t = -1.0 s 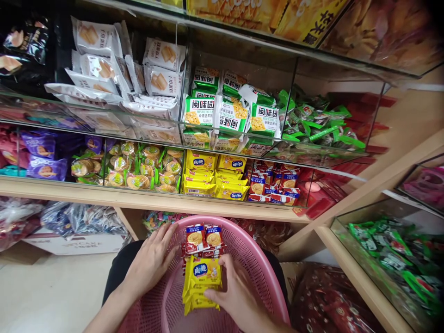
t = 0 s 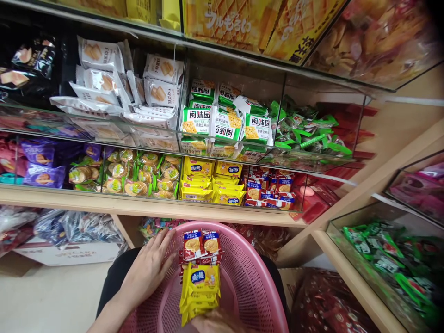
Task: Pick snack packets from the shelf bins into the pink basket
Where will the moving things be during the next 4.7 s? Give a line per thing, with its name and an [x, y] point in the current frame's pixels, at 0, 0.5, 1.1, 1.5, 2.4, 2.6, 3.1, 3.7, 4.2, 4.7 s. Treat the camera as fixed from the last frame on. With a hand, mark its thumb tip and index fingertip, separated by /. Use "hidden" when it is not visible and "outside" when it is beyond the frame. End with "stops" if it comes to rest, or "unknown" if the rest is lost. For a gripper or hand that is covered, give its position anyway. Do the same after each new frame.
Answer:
yellow snack packet: [229, 169] [229, 169] [229, 169] [232, 170] [222, 173] [221, 206] [207, 282] [205, 278] stops
right hand: outside/[186, 331] outside/[189, 321] [199, 178]/[202, 162] [207, 173]/[201, 169] [216, 183]/[205, 171] [232, 218]/[228, 195] [219, 279]/[219, 267] [214, 267]/[223, 261] [216, 270]/[225, 266] [220, 303]/[221, 267]

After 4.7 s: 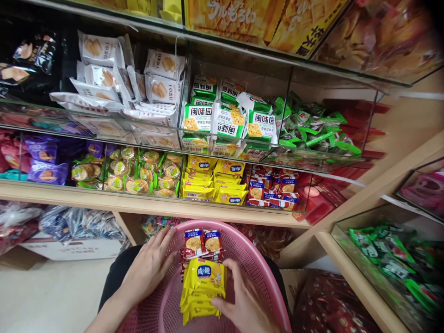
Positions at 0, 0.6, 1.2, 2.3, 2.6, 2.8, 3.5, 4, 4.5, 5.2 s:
yellow snack packet: [230, 167] [230, 167] [230, 167] [226, 168] [225, 168] [224, 167] [240, 246] [229, 258] [225, 270] [210, 266]
right hand: [220, 303]/[221, 267] [217, 289]/[216, 267] [223, 192]/[225, 172] [234, 174]/[226, 165] [234, 175]/[224, 165] [233, 176]/[223, 165] [248, 244]/[247, 228] [234, 261]/[231, 246] [236, 259]/[232, 256] [218, 266]/[224, 246]

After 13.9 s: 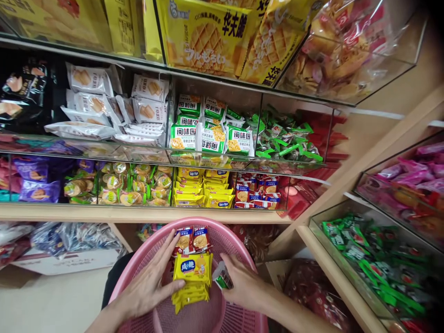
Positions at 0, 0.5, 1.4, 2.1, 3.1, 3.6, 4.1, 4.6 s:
green and white cracker packet: [222, 277] [215, 287] [217, 298] [215, 289] hidden [217, 300] [214, 276] [215, 277]
right hand: [227, 294]/[220, 256] [217, 298]/[215, 261] [226, 303]/[212, 272] [221, 292]/[215, 256] unknown

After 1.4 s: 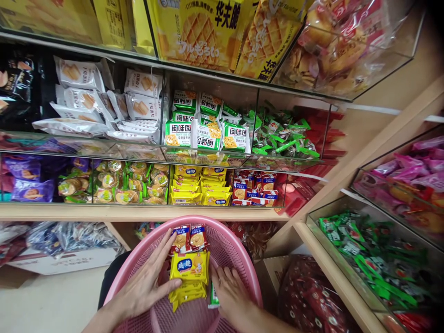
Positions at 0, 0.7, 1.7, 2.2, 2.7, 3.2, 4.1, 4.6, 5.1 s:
green and white cracker packet: [214, 294] [212, 286] hidden [215, 296] [212, 273] [212, 274] [212, 277] [215, 290] [216, 283]
right hand: [223, 299]/[210, 269] [218, 289]/[213, 253] unknown

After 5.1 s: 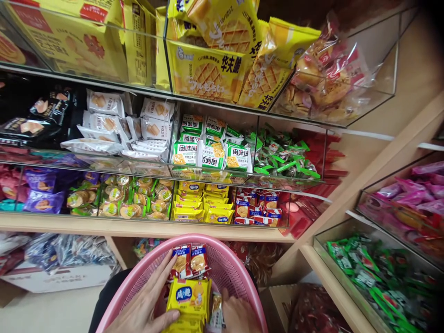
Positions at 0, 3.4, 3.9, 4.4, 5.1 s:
green and white cracker packet: [216, 313] hidden hidden [217, 297] [217, 297]
green and white cracker packet: [215, 128] [217, 128] [222, 132] [240, 161] [231, 296]
right hand: [231, 329]/[223, 299] [218, 131]/[219, 118] [221, 136]/[222, 116] [243, 176]/[243, 140] [236, 305]/[227, 272]

